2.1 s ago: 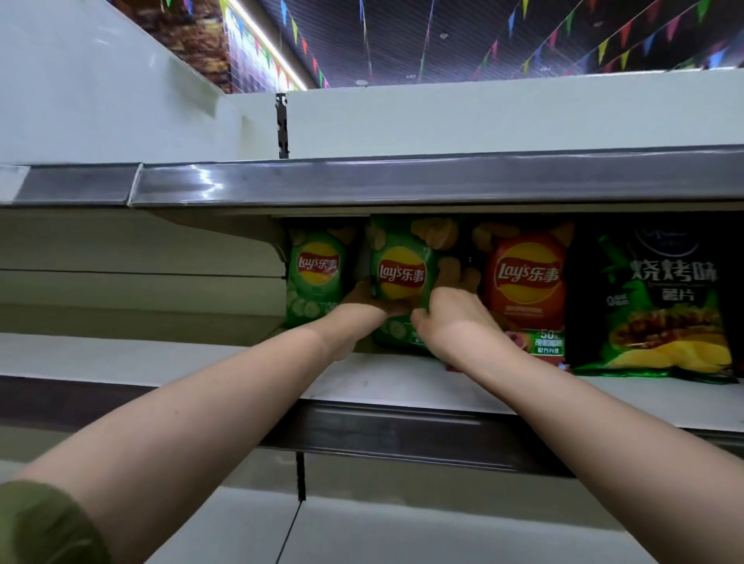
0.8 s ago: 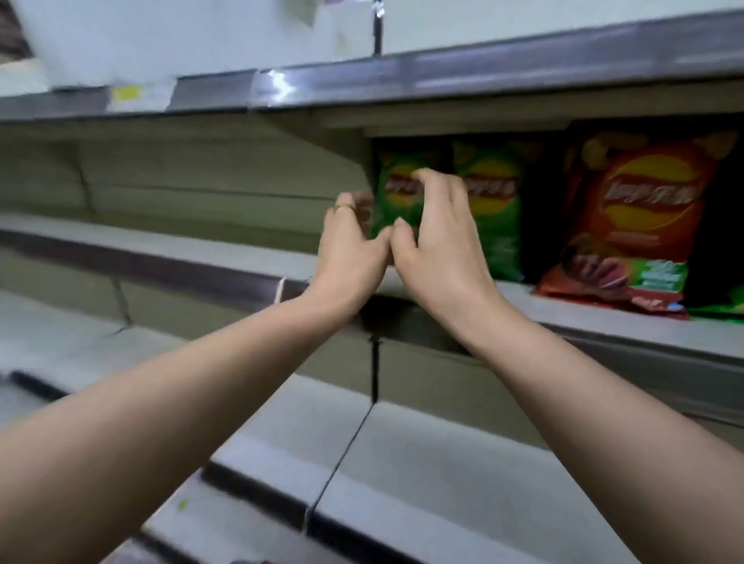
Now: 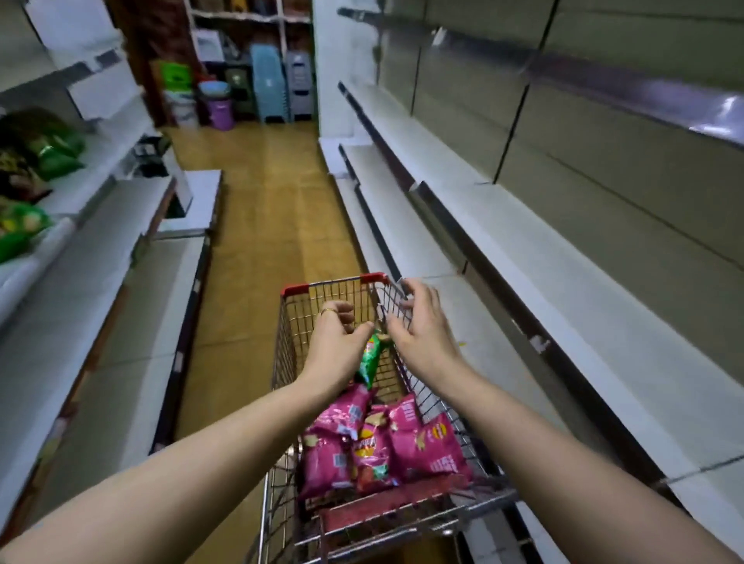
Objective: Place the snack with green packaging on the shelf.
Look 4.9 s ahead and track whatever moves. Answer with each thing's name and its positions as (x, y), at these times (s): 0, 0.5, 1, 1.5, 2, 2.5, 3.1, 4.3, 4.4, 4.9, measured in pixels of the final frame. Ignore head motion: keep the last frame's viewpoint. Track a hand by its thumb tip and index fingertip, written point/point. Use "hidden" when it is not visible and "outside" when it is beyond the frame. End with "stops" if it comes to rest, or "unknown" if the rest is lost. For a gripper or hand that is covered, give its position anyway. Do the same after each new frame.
green Lay's chip bag: (370, 358) (370, 358) (370, 358) (367, 347) (373, 361) (391, 302) outside outside outside hidden
left hand: (372, 318)/(354, 304) (351, 369)/(338, 360) (348, 397)/(335, 386) (341, 400)/(328, 390) (359, 375)/(340, 378) (379, 330)/(377, 316) outside outside outside outside
right hand: (389, 311)/(401, 274) (376, 372)/(384, 355) (363, 374)/(368, 379) (356, 367)/(366, 364) (382, 374)/(386, 362) (417, 314)/(430, 290) outside unknown

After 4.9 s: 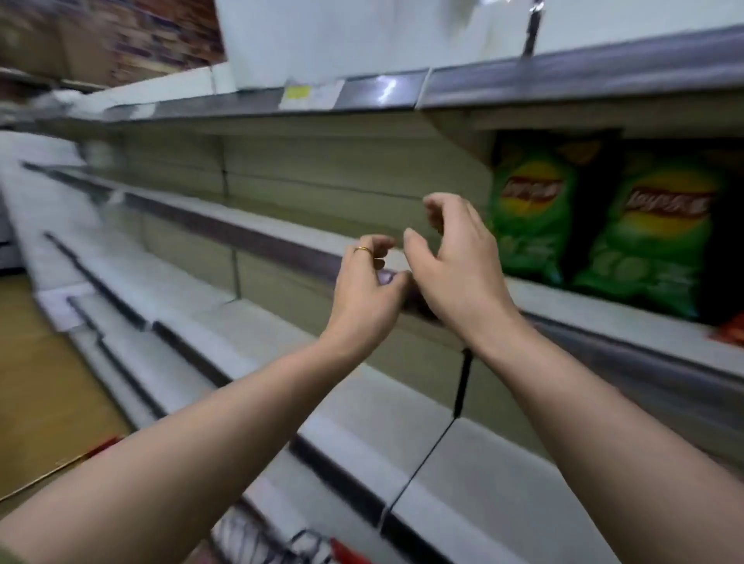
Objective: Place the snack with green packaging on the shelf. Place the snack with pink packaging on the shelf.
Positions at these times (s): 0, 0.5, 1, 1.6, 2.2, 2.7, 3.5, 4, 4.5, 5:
metal shopping cart with red handle: (221, 529) (221, 529) (221, 529) outside (56, 543) (55, 487) (82, 489) stops
pink Lay's chip bag: outside outside outside outside outside outside outside outside (143, 499) (68, 454)
left hand: (411, 268)/(396, 243) (192, 488)/(173, 456) outside outside outside (32, 551)/(9, 557) (6, 399)/outside (36, 425)/(29, 432) (42, 467)/(38, 479) (2, 456)/outside
right hand: (412, 225)/(424, 188) (205, 466)/(217, 410) outside outside (159, 560)/(163, 537) (125, 500)/(131, 482) (53, 389)/(58, 382) (77, 436)/(90, 429) (132, 475)/(137, 468) (92, 440)/(73, 427)

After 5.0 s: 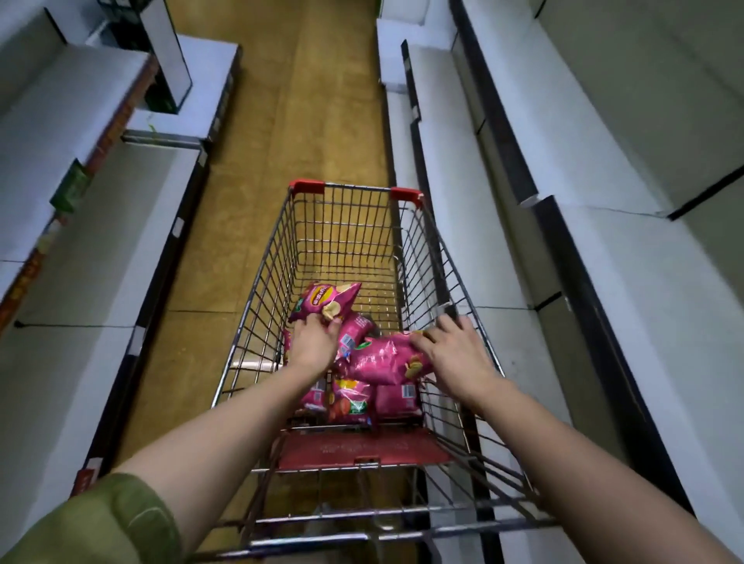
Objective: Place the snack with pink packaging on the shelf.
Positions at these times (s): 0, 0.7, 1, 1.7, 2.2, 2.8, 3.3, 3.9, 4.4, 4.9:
pink Lay's chip bag: (351, 399) (351, 399) (351, 399) (351, 399) (351, 399) (351, 399) (351, 399) (351, 399) (351, 399) (355, 379)
left hand: (338, 317)/(323, 318) outside unknown

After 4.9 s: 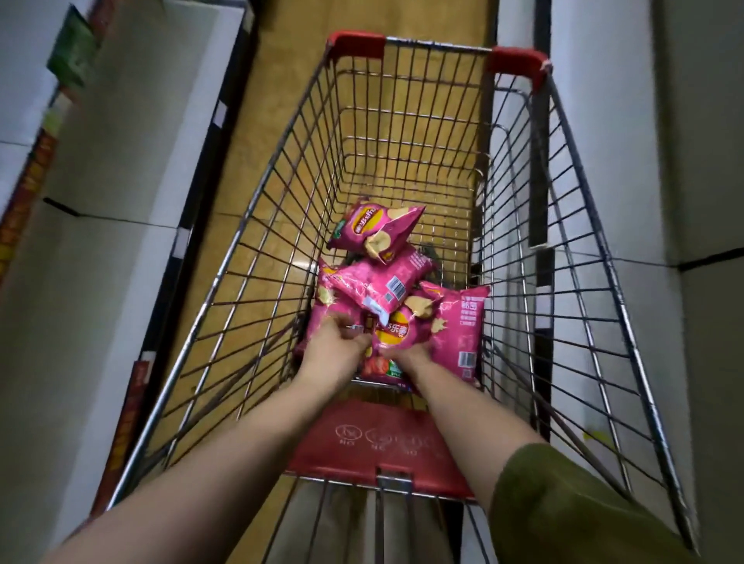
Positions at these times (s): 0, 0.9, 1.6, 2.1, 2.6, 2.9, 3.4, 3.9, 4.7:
pink Lay's chip bag: (398, 337) (472, 281) hidden hidden hidden hidden hidden hidden hidden
left hand: (366, 336)/(354, 324) (484, 299)/(427, 277) unknown
right hand: (374, 346)/(427, 347) (449, 348)/(471, 284) unknown

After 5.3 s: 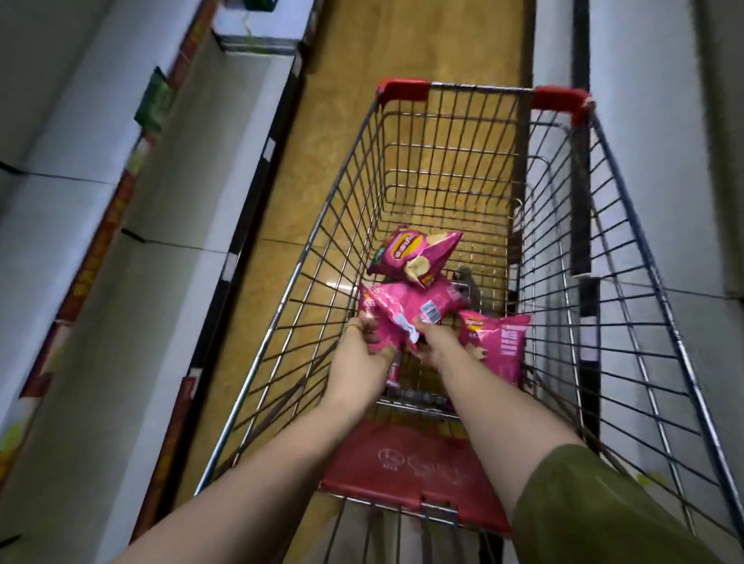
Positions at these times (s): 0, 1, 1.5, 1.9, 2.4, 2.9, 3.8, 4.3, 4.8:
left hand: (389, 346)/(381, 327) outside/(718, 375) unknown

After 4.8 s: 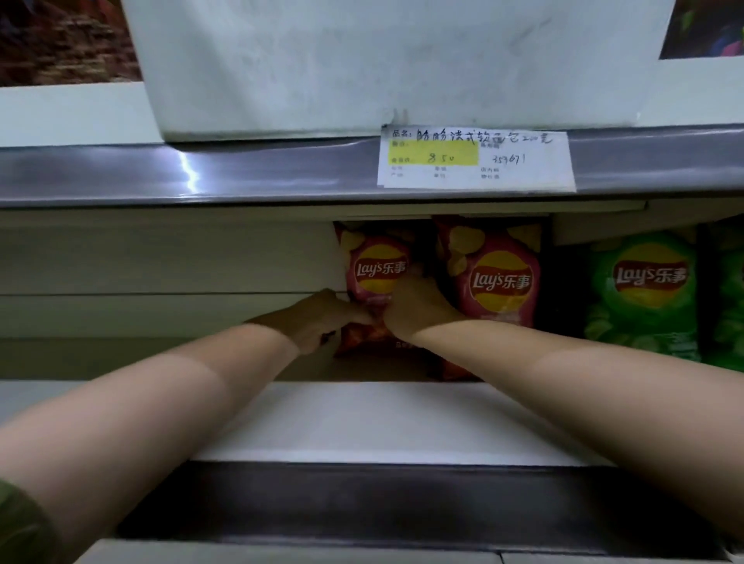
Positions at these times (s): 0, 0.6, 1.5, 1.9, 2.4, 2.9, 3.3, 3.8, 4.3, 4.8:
pink Lay's chip bag: (377, 288) (388, 324) (388, 324) (388, 324) (388, 324) (388, 324) (388, 324) (388, 324) (388, 324) hidden
pink Lay's chip bag: hidden hidden hidden hidden hidden hidden hidden hidden outside (367, 329)
left hand: (386, 320)/(359, 302) outside unknown
right hand: (380, 299)/(395, 270) outside unknown

